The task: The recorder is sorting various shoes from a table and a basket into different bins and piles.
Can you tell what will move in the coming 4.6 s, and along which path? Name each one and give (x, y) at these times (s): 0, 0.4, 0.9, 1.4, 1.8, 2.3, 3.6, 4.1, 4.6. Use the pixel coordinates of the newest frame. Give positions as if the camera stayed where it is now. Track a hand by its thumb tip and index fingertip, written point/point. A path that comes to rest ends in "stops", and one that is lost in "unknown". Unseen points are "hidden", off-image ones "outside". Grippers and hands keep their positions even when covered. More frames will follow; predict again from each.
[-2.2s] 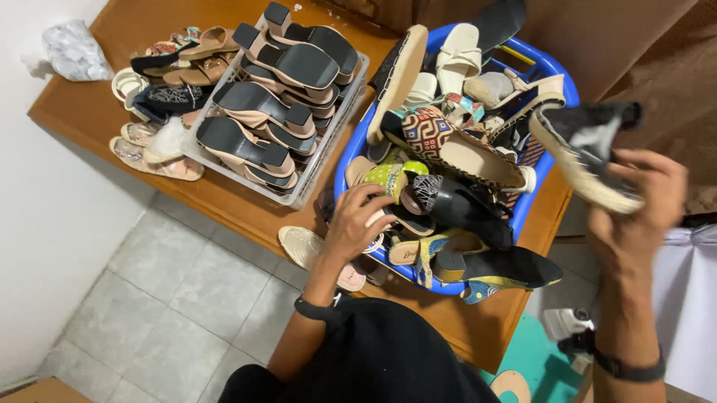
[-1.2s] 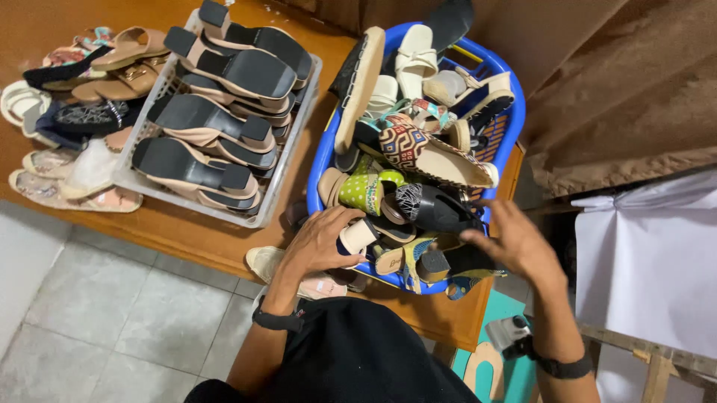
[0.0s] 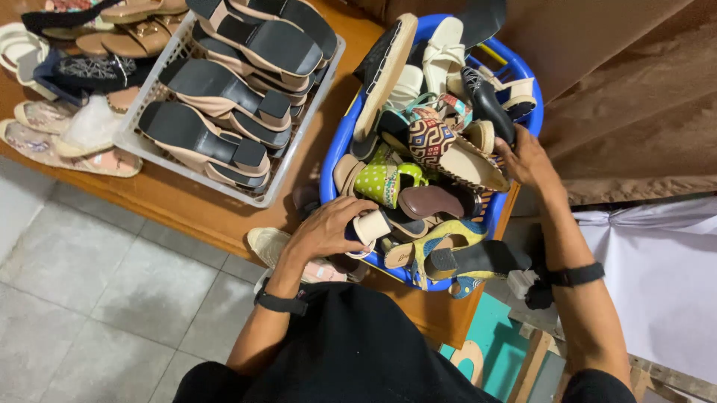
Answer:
black shoe with silver embroidery: (488, 103) (489, 128) (489, 128) (489, 128) (489, 128) (489, 128) hidden hidden hidden
yellow and blue block-heel slingback: (473, 262) (473, 262) (484, 269) (502, 272) (474, 271) (339, 245) (181, 344) outside outside
yellow and blue kitten-heel slingback: (431, 243) (431, 243) (431, 243) (431, 243) (431, 243) (418, 262) (246, 286) outside outside
cream block-heel ankle-strap sandal: (370, 228) (372, 226) (383, 231) (383, 231) (379, 240) (379, 240) hidden hidden hidden
left hand: (364, 253)/(373, 207) (367, 246)/(372, 207) (381, 248)/(382, 215) (394, 252)/(392, 248) (435, 321)/(455, 244) (369, 283)/(364, 248) (128, 364)/(153, 347) outside outside
right hand: (496, 143)/(514, 127) (468, 245)/(485, 215) (441, 305)/(459, 253) (507, 279)/(539, 254) (521, 285)/(537, 264) (436, 270)/(429, 241) (255, 327)/(239, 286) outside outside

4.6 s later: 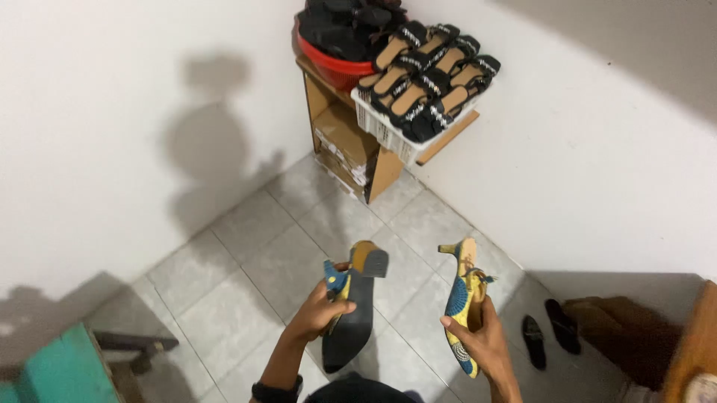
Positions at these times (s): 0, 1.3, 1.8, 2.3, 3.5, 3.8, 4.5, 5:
yellow and blue block-heel slingback: (352, 308) (383, 70) (408, 65) (412, 37) (410, 35) (407, 29) (410, 30) (404, 13)
yellow and blue kitten-heel slingback: (464, 305) (425, 84) (414, 51) (431, 32) (423, 24) (422, 22) (426, 15) (415, 36)
left hand: (353, 306)/(349, 268) (377, 8)/outside (400, 10)/outside outside (394, 4)/outside outside (397, 4)/outside outside
right hand: (443, 318)/(466, 300) (400, 65)/(426, 66) (382, 27)/(413, 33) outside/(424, 11) (401, 15)/outside (405, 13)/outside (399, 15)/outside outside

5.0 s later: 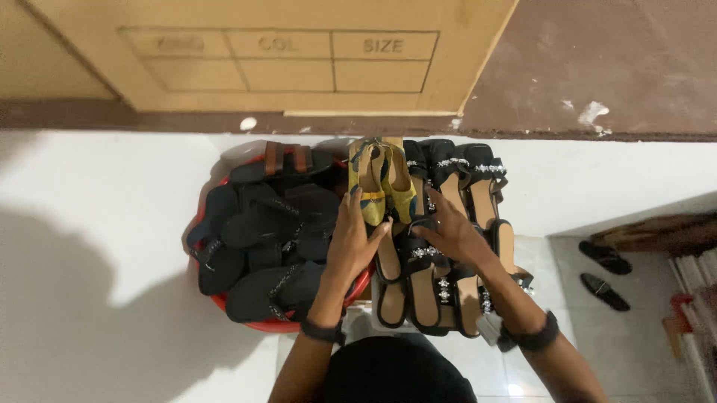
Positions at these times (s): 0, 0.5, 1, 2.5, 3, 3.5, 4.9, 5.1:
yellow and blue block-heel slingback: (367, 182) (387, 229) stops
left hand: (389, 226)/(357, 190) (419, 326)/(426, 306) outside outside outside outside outside outside
right hand: (416, 230)/(431, 187) (485, 321)/(504, 288) outside outside outside outside outside outside

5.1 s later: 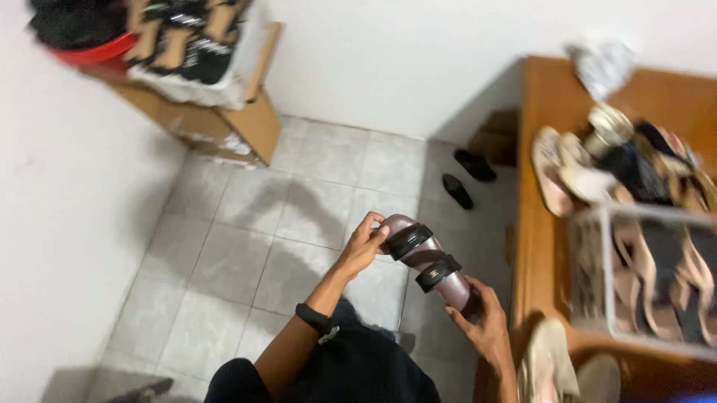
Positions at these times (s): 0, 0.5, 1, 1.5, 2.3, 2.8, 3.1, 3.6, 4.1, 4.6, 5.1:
brown slide with two black straps: (426, 261) (216, 217) (116, 111) (107, 4) outside outside outside outside outside hidden hidden
left hand: (387, 228)/(387, 225) (176, 186)/(182, 185) (67, 86)/(80, 90) (97, 21)/(103, 19) outside outside outside outside (116, 0)/(157, 3) (186, 170)/(229, 177) (308, 283)/(333, 296)
right hand: (449, 308)/(467, 277) (258, 241)/(259, 234) (174, 139)/(169, 129) (153, 43)/(152, 36) outside outside outside outside (166, 39)/(192, 34) (201, 236)/(230, 237) (273, 373)/(299, 386)

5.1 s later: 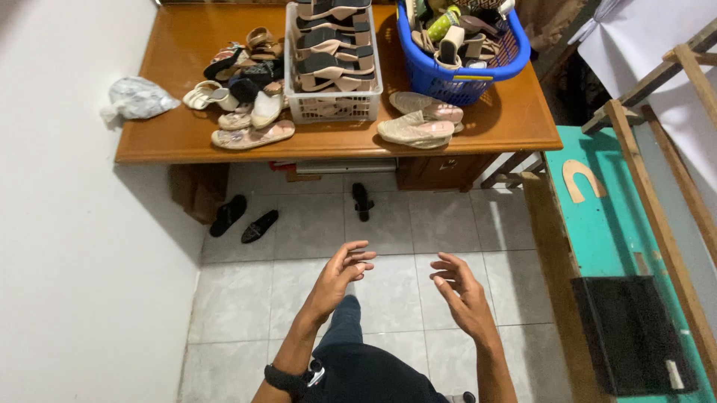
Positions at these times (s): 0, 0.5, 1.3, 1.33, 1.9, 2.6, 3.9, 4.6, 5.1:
beige mesh mule with pink insole: (414, 130) (414, 130) (426, 109) (424, 110) (414, 136) (385, 104) (344, 273) outside outside
left hand: (359, 263)/(365, 245) (347, 137)/(353, 128) (405, 89)/(402, 88) (403, 91)/(399, 91) (392, 117)/(382, 121) (372, 71)/(355, 73) (349, 318)/(332, 328) outside outside
right hand: (437, 279)/(439, 257) (423, 156)/(429, 141) (463, 83)/(462, 79) (462, 83)/(461, 79) (448, 109)/(453, 110) (423, 96)/(422, 94) (353, 227)/(341, 228) outside outside

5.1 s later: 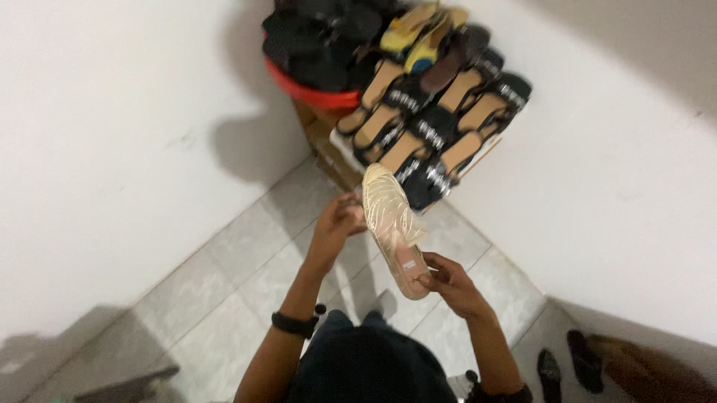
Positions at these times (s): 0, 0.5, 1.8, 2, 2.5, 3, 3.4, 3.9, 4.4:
beige mesh mule with pink insole: (395, 231) (429, 115) (449, 92) (442, 90) (442, 90) (442, 90) hidden hidden hidden
left hand: (354, 211)/(356, 196) (406, 168)/(408, 137) (419, 147)/(432, 124) (419, 134)/(429, 115) (414, 138)/(432, 132) (452, 307)/(474, 309) outside outside outside
right hand: (421, 277)/(415, 256) (427, 172)/(424, 164) (444, 124)/(465, 115) (455, 131)/(476, 119) (462, 191)/(491, 183) outside outside outside outside

